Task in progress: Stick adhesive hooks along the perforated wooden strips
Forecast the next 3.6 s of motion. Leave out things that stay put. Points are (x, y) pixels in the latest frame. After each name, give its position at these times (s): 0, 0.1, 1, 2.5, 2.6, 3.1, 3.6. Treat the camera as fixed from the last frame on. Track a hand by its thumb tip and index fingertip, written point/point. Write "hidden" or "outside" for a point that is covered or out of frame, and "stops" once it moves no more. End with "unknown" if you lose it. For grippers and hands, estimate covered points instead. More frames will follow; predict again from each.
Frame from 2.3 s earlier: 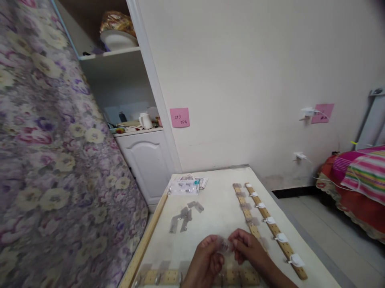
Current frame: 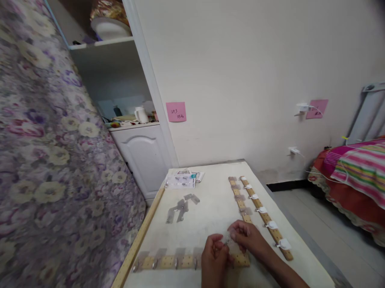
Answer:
clear adhesive hook: (229, 239) (232, 241) (248, 257) stops
left hand: (229, 244)/(222, 239) (233, 247)/(226, 242) (250, 268)/(254, 273) (249, 269)/(254, 273) (251, 267)/(254, 273) (252, 269)/(254, 272) (254, 275)/(254, 275)
right hand: (230, 234)/(231, 234) (232, 234)/(233, 234) (245, 245)/(243, 251) (250, 257)/(241, 247) (250, 258)/(242, 248) (251, 260)/(243, 247) (251, 261)/(242, 247)

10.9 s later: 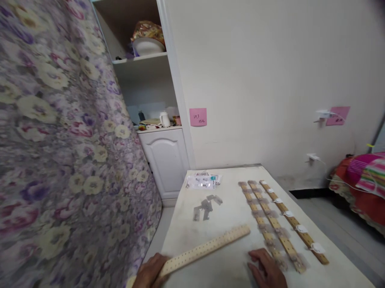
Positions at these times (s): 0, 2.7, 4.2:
pale perforated wooden strip: (196, 254) (200, 263) hidden
right hand: (251, 263)/(249, 257) (255, 275)/(246, 256) (209, 215)/(212, 221)

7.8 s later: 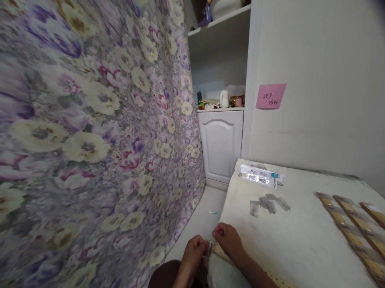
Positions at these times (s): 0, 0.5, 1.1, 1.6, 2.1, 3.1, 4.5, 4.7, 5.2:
clear adhesive hook: (210, 244) (210, 244) (210, 244) (211, 242) (214, 234) stops
clear adhesive hook: (254, 209) (254, 209) (254, 209) (254, 209) (254, 206) (254, 218) (251, 264) (250, 262) (232, 250)
left hand: (208, 242)/(206, 247) (210, 240)/(204, 246) (210, 240)/(203, 246) (211, 238)/(205, 239) (212, 231)/(209, 235) (206, 225)/(205, 226) (246, 253)/(243, 263) (246, 254)/(242, 263) (229, 252)/(227, 259)
right hand: (217, 234)/(215, 237) (216, 236)/(215, 236) (214, 243)/(216, 236) (213, 243)/(215, 235) (257, 214)/(255, 217) (259, 221)/(259, 227) (262, 262)/(249, 249) (262, 254)/(256, 245) (236, 242)/(234, 240)

